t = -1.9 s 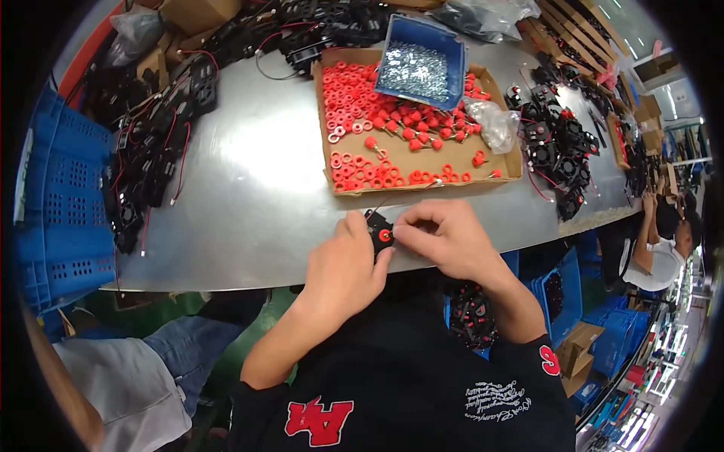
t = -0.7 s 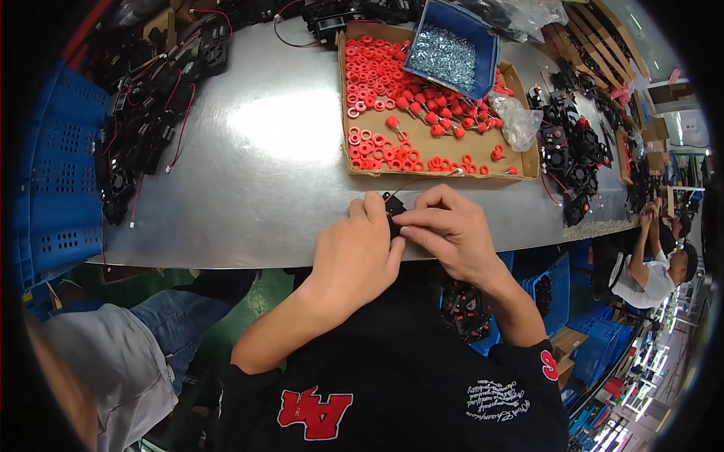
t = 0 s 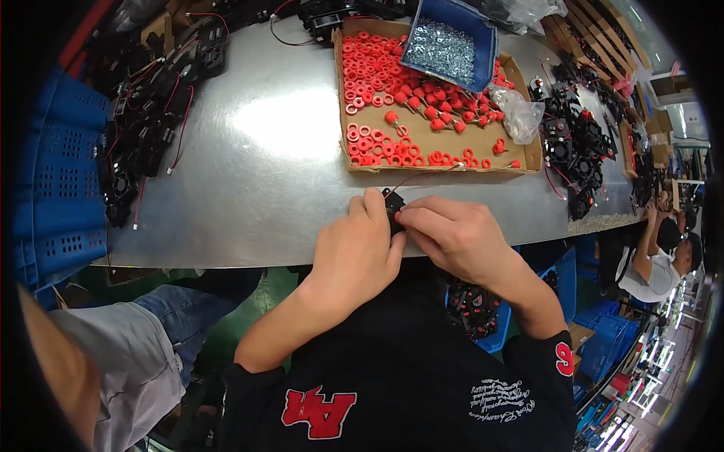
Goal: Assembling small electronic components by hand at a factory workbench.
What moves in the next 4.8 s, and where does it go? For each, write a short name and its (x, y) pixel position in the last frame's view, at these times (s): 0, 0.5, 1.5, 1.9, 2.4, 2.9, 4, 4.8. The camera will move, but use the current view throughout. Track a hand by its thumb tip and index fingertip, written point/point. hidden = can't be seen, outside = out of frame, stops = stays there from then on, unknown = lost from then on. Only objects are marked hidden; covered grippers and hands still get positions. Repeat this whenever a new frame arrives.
black fan assembly: (393, 211) (391, 209) (370, 209) (380, 215) (380, 215) (388, 211) stops
small metal nut: hidden hidden hidden (423, 202) (420, 212) hidden (402, 215) (396, 213)
right hand: (416, 229)/(409, 217) (418, 238)/(403, 219) (396, 230)/(404, 218) (434, 212)/(429, 204) (432, 223)/(428, 207) (408, 227)/(403, 215) (422, 234)/(419, 217) (430, 223)/(434, 215)

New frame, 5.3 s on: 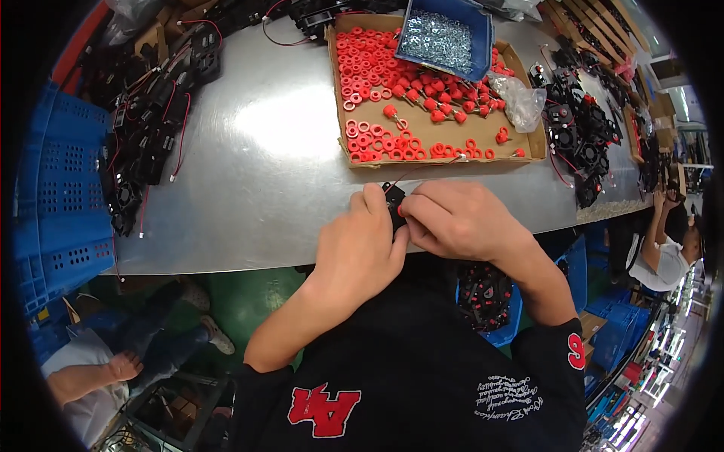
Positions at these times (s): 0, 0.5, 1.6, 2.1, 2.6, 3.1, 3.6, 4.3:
black fan assembly: (394, 206) (391, 203) (396, 208) (399, 208) (404, 205) (596, 118) hidden hidden
black fan assembly: hidden hidden hidden (157, 152) (157, 152) (157, 152) (133, 151) (422, 258)
left hand: (403, 229)/(375, 208) (399, 230)/(373, 208) (401, 231)/(374, 207) (403, 230)/(375, 207) (413, 227)/(380, 204) (416, 215)/(398, 190) (152, 148)/(146, 158) (382, 268)/(408, 253)
right hand: (421, 220)/(420, 213) (414, 235)/(405, 220) (419, 228)/(425, 214) (424, 227)/(433, 221) (435, 220)/(441, 193) (600, 126)/(599, 118) (557, 143)/(585, 131) (423, 219)/(398, 194)

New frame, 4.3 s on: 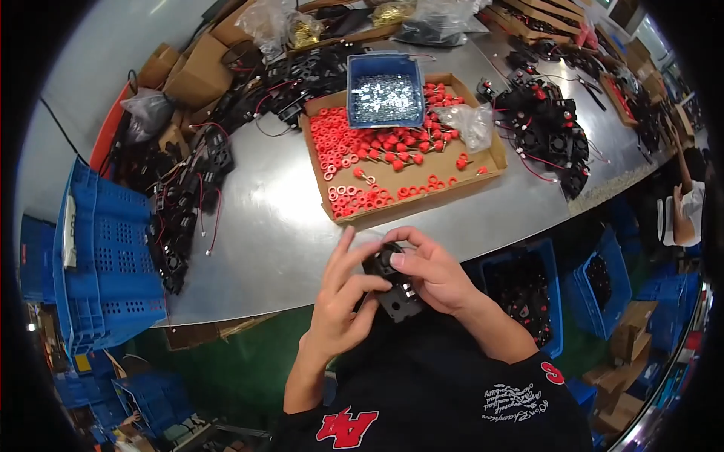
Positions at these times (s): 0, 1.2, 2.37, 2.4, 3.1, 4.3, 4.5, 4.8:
black fan assembly: (393, 282) (350, 272) (315, 283) (314, 284) (327, 279) (352, 279) (350, 275) (332, 282)
red knob with screw: (463, 162) (387, 255) (337, 270) (336, 270) (360, 271) (388, 260) (388, 266) (377, 272)
small red bushing: hidden hidden (342, 199) (342, 199) (378, 266) (381, 267) (382, 267) (370, 272)
left hand: (371, 298)/(383, 281) (371, 272)/(364, 259) (337, 274)/(327, 261) (337, 276)/(326, 262) (362, 278)/(346, 262) (384, 278)/(376, 263) (377, 270)/(363, 256) (362, 274)/(349, 262)
right hand: (396, 253)/(378, 237) (396, 262)/(388, 234) (350, 191)/(351, 189) (351, 197)/(351, 194) (387, 276)/(377, 258) (400, 259)/(387, 244) (394, 275)/(384, 255) (390, 281)/(386, 262)

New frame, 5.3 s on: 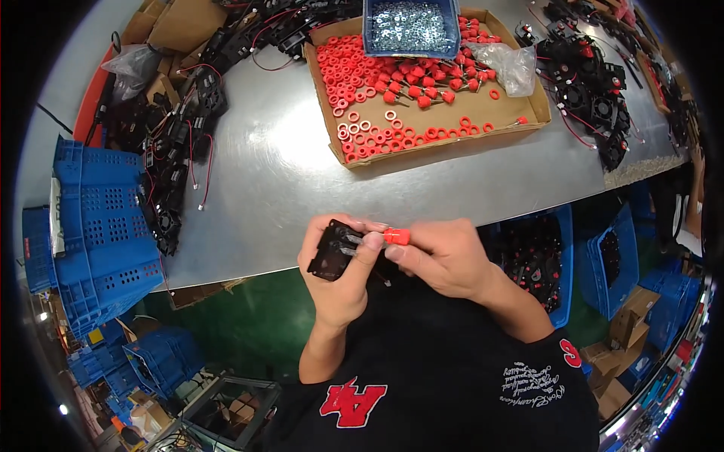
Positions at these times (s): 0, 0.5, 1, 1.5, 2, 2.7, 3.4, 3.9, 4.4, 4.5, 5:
black fan assembly: (337, 251) (348, 237) (382, 250) (390, 233) (395, 211) (393, 209) (398, 205) (397, 206) (393, 211) (394, 210) (394, 203)
red knob with screw: (397, 236) (400, 238) (403, 246) (401, 226) (401, 204) (400, 207) (406, 205) (403, 207) stops
small red bushing: (387, 235) (390, 240) (394, 246) (393, 226) (401, 204) (400, 207) (406, 205) hidden hidden hidden hidden
red plastic ring: hidden hidden hidden hidden hidden hidden (408, 193) (403, 207) stops
left hand: (377, 234)/(359, 225) (382, 231)/(369, 216) (417, 275)/(389, 217) (392, 244)/(399, 215) (412, 227)/(380, 200) (404, 230)/(372, 201) (409, 228)/(377, 197) (408, 230)/(377, 198) (404, 229)/(376, 201) stops
right hand: (396, 252)/(398, 236) (401, 241)/(401, 220) (410, 250)/(404, 229) (414, 237)/(406, 215) (423, 213)/(426, 165) (413, 132)/(417, 124) (420, 180)/(421, 174) (428, 153)/(430, 145) (531, 67)/(534, 69) (521, 71)/(520, 69) (518, 76)/(521, 77)

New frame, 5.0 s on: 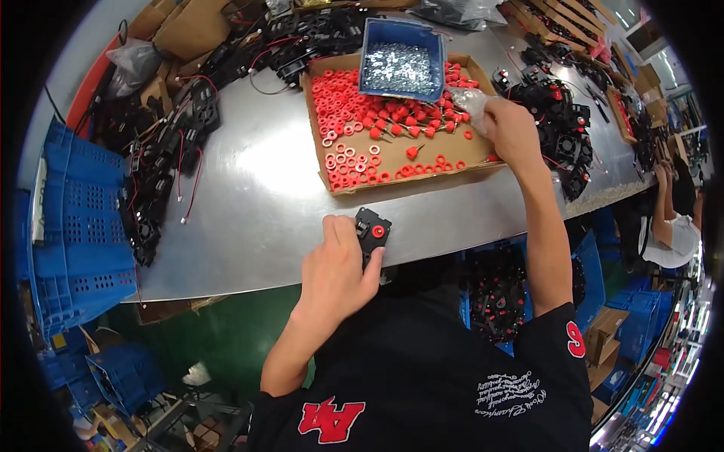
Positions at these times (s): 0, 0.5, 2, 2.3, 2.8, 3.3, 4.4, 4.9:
small metal washer: hidden (406, 220) (380, 232) (379, 232) (381, 234) hidden hidden hidden
small metal nut: hidden hidden hidden (403, 73) hidden hidden (380, 231) (382, 231)
right hand: (490, 119)/(493, 119) (416, 216)/(411, 211) (407, 68)/(407, 67) (408, 68)/(408, 63) (401, 156)/(397, 148) (392, 237)/(384, 227) (390, 238)/(388, 224) (399, 240)/(387, 228)

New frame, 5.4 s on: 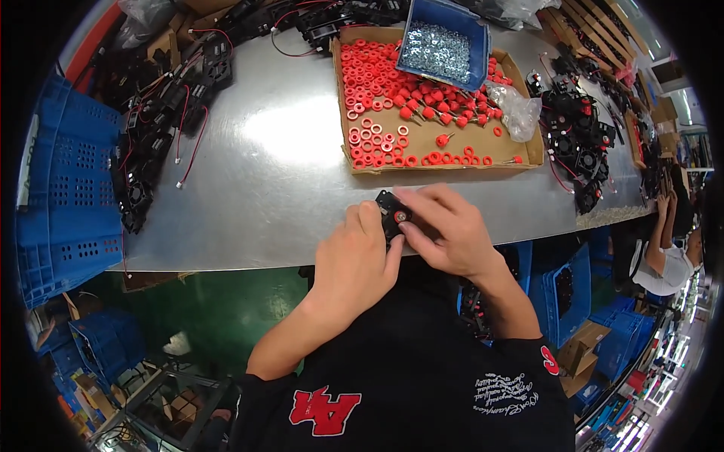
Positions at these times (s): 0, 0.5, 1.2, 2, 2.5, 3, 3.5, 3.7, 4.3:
black fan assembly: (391, 214) (389, 210) (399, 212) (599, 186) (589, 188) (586, 189) (609, 195) stops
black fan assembly: hidden hidden hidden (186, 106) (183, 113) (169, 115) (291, 163) (408, 233) (420, 266)
left hand: (397, 240)/(373, 219) (397, 241)/(373, 212) (399, 240)/(374, 211) (423, 245)/(414, 210) (202, 111)/(185, 115) (155, 119)/(169, 131) (301, 201)/(245, 155) (365, 257)/(332, 214) (416, 275)/(389, 233)
right hand: (411, 223)/(406, 205) (404, 224)/(409, 210) (418, 227)/(432, 201) (602, 189)/(606, 179) (614, 180)/(601, 180) (606, 183)/(607, 185) (440, 239)/(447, 204) (379, 246)/(381, 201) (449, 236)/(432, 203)

